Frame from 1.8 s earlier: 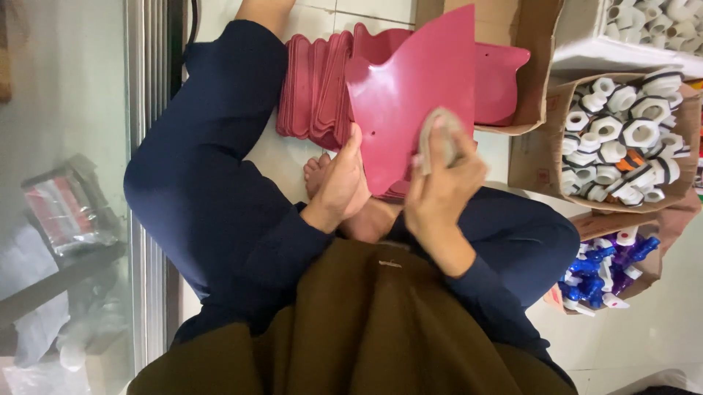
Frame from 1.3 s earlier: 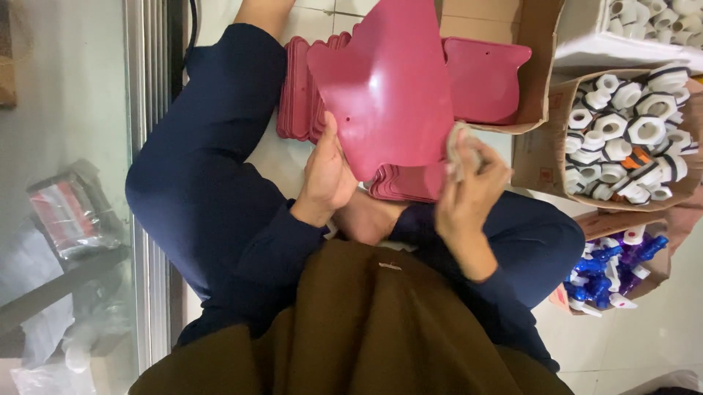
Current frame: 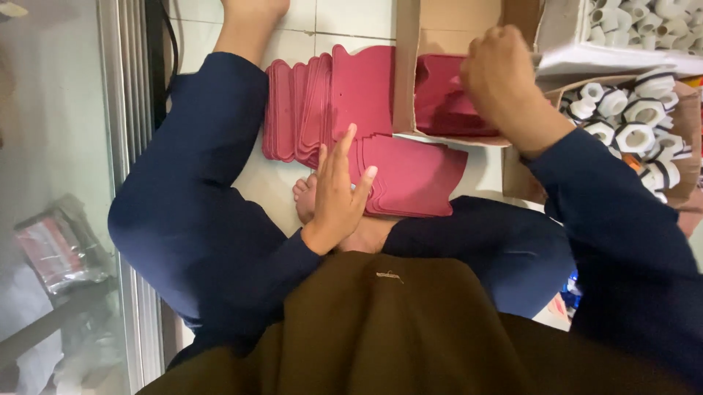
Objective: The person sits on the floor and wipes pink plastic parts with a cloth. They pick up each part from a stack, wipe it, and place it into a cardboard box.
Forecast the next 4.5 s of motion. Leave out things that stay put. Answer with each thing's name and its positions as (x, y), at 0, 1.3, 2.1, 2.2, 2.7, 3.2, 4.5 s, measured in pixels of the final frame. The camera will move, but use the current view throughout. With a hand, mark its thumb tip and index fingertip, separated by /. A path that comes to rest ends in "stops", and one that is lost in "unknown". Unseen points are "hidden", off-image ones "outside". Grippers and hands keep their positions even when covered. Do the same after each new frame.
beige wiping cloth: hidden (384, 211) (413, 163) (364, 173) (364, 167) (542, 118) (381, 140)
pink plastic scraper part: (456, 93) (462, 111) stops
pink plastic scraper part: (417, 176) (410, 178) (374, 219) (377, 199) (378, 201) (380, 211) (395, 193)
left hand: (372, 167)/(356, 130) (366, 163)/(362, 138) (377, 168)/(395, 167) (352, 154)/(385, 152) (351, 156)/(380, 149) (347, 153)/(394, 154) (358, 177)/(360, 154)
right hand: (468, 81)/(476, 74) (391, 207)/(387, 190) (408, 153)/(427, 136) (348, 186)/(356, 158) (357, 186)/(352, 155) (534, 131)/(562, 102) (382, 159)/(370, 133)

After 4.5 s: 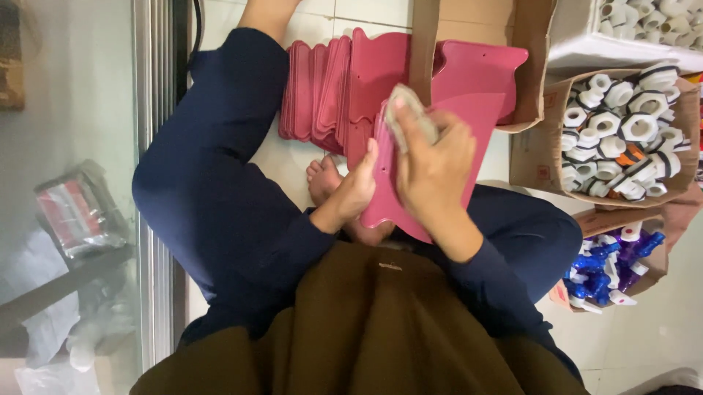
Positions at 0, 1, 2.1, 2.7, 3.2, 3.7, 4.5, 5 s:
beige wiping cloth: (406, 114) (418, 150) (442, 123) (465, 226) (489, 176) (397, 154) (405, 142) (377, 149)
pink plastic scraper part: (428, 154) (394, 114) (412, 152) (469, 200) (429, 149) (430, 138) (420, 158) (427, 138)
left hand: (375, 159)/(376, 138) (354, 81)/(378, 113) (365, 120)/(356, 141) (413, 205)/(441, 191) (362, 140)/(369, 128) (384, 137)/(350, 145) (376, 144)/(370, 146) (356, 129)/(331, 160)
right hand: (406, 133)/(396, 106) (416, 167)/(411, 141) (439, 144)/(426, 121) (446, 179)/(432, 175) (450, 174)/(456, 172) (395, 176)/(384, 158) (401, 162)/(394, 140) (372, 166)/(359, 147)

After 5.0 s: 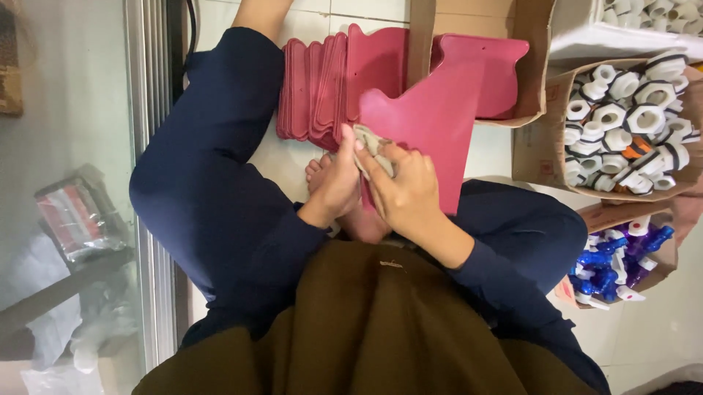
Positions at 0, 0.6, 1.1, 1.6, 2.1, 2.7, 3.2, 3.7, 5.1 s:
beige wiping cloth: (372, 149) (373, 174) (394, 166) (428, 190) hidden hidden (468, 114) hidden (404, 120)
pink plastic scraper part: (423, 137) (405, 117) (399, 107) (432, 132) (526, 67) (473, 75) (479, 74) stops
pink plastic scraper part: (435, 148) (435, 148) (435, 148) (435, 148) (435, 148) (435, 148) (435, 148) (421, 151) (407, 148)
left hand: (351, 129)/(328, 161) (354, 125)/(360, 123) (334, 110)/(359, 100) (389, 172)/(418, 142) (415, 173)/(406, 125) (401, 163)/(396, 124) (376, 135)/(370, 102) (356, 120)/(346, 87) (380, 124)/(407, 130)
right hand: (368, 167)/(355, 148) (413, 168)/(412, 145) (420, 174)/(415, 155) (402, 194)/(429, 160) (560, 100)/(558, 94) (496, 59)/(493, 45) (463, 88)/(462, 76) (386, 200)/(395, 169) (396, 152)/(398, 122)

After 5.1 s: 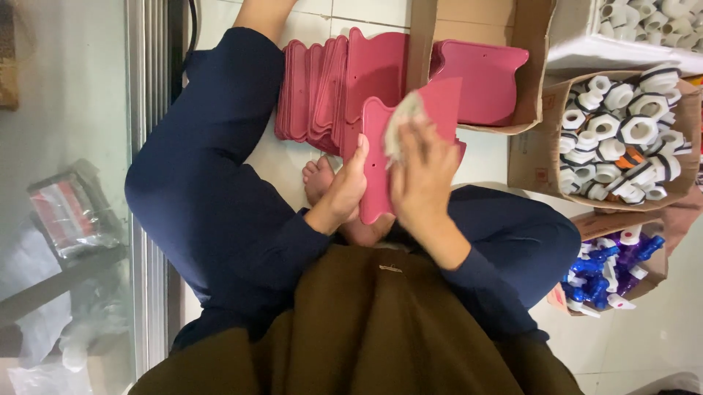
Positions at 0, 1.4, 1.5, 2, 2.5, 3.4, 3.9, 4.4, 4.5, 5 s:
beige wiping cloth: (404, 123) (426, 119) (415, 125) (487, 101) (378, 124) (405, 140) (443, 147) (490, 174) (505, 173) (480, 158)
pink plastic scraper part: (409, 151) (419, 160) (415, 160) (417, 153) (411, 155) (386, 110) (365, 105) (454, 199) (445, 177) (410, 129)
left hand: (380, 126)/(406, 133) (384, 145)/(393, 138) (380, 143)/(389, 135) (374, 141)/(407, 151) (354, 138)/(395, 128) (349, 104)/(380, 108) (306, 100)/(345, 92) (419, 212)/(441, 204) (417, 188)/(439, 181) (350, 132)/(357, 125)
right hand: (395, 155)/(398, 125) (418, 145)/(425, 111) (405, 146)/(411, 114) (487, 129)/(495, 88) (369, 160)/(368, 134) (398, 162)/(396, 141) (443, 165)/(442, 154) (486, 168)/(477, 163) (489, 173)/(487, 157) (474, 146)/(480, 157)

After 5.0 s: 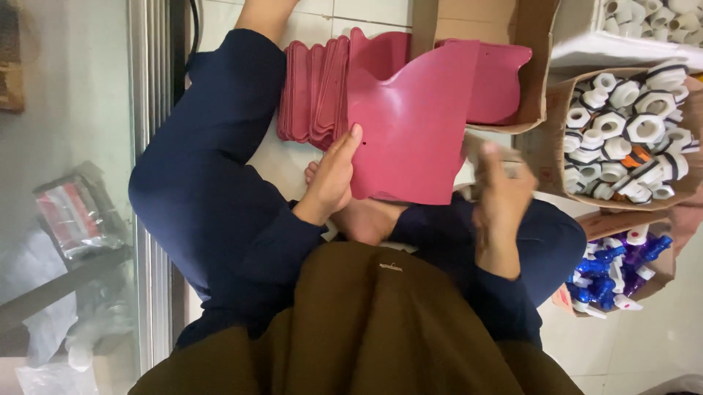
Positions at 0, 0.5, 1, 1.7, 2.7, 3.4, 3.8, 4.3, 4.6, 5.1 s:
beige wiping cloth: (483, 156) (440, 118) (459, 104) (398, 172) (418, 145) (468, 170) (471, 185) (472, 155) (472, 140) (472, 118)
pink plastic scraper part: (412, 126) (419, 146) (418, 157) (427, 140) (410, 102) (357, 94) (441, 105) (474, 81) (467, 83) (480, 82)
left hand: (352, 131)/(359, 124) (371, 141)/(382, 139) (374, 148)/(390, 150) (380, 129)/(348, 146) (343, 112)/(347, 145) (333, 112)/(314, 113) (419, 173)/(417, 129) (399, 161)/(388, 118) (393, 157)/(382, 115) (398, 156)/(400, 141)
right hand: (477, 144)/(484, 155) (433, 147)/(430, 113) (457, 125)/(452, 105) (398, 206)/(386, 183) (413, 164)/(409, 139) (474, 161)/(473, 148) (466, 149)/(484, 145) (497, 95)/(515, 85) (493, 45)/(499, 38) (484, 88)/(479, 83)

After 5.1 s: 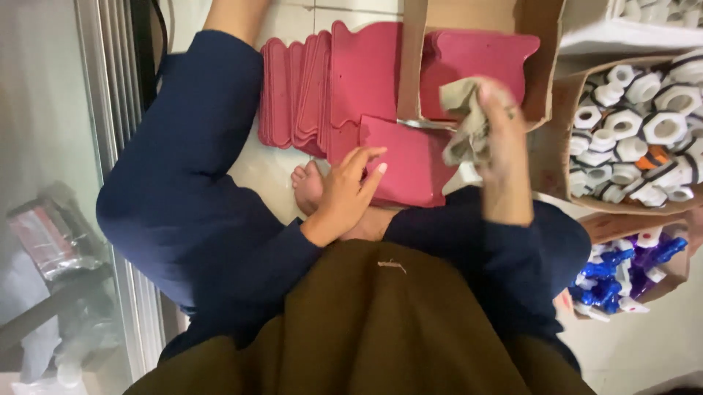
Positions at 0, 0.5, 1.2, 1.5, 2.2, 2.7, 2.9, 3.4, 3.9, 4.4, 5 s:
beige wiping cloth: (468, 121) (399, 183) (384, 166) (388, 178) (457, 167) (410, 160) (397, 162) (419, 164) (412, 135) (405, 130) (468, 103)
pink plastic scraper part: (406, 162) (406, 162) (406, 162) (406, 162) (406, 162) (406, 162) (423, 166) (417, 201) (403, 170) (387, 186) (389, 205)
left hand: (385, 167)/(387, 150) (391, 180)/(374, 147) (374, 162)/(366, 150) (382, 164)/(384, 155) (387, 177)/(356, 155) (386, 176)/(358, 152) (381, 176)/(359, 158) (411, 199)/(408, 152) (359, 166)/(382, 163) (371, 158)/(379, 141) (354, 159)/(386, 151)
right hand: (480, 89)/(476, 81) (408, 162)/(402, 159) (406, 157)/(401, 138) (394, 173)/(385, 143) (456, 177)/(457, 149) (413, 180)/(416, 156) (390, 186)/(395, 164) (409, 177)/(423, 151) (385, 168)/(406, 133) (384, 160)/(390, 122) (464, 121)/(464, 86)

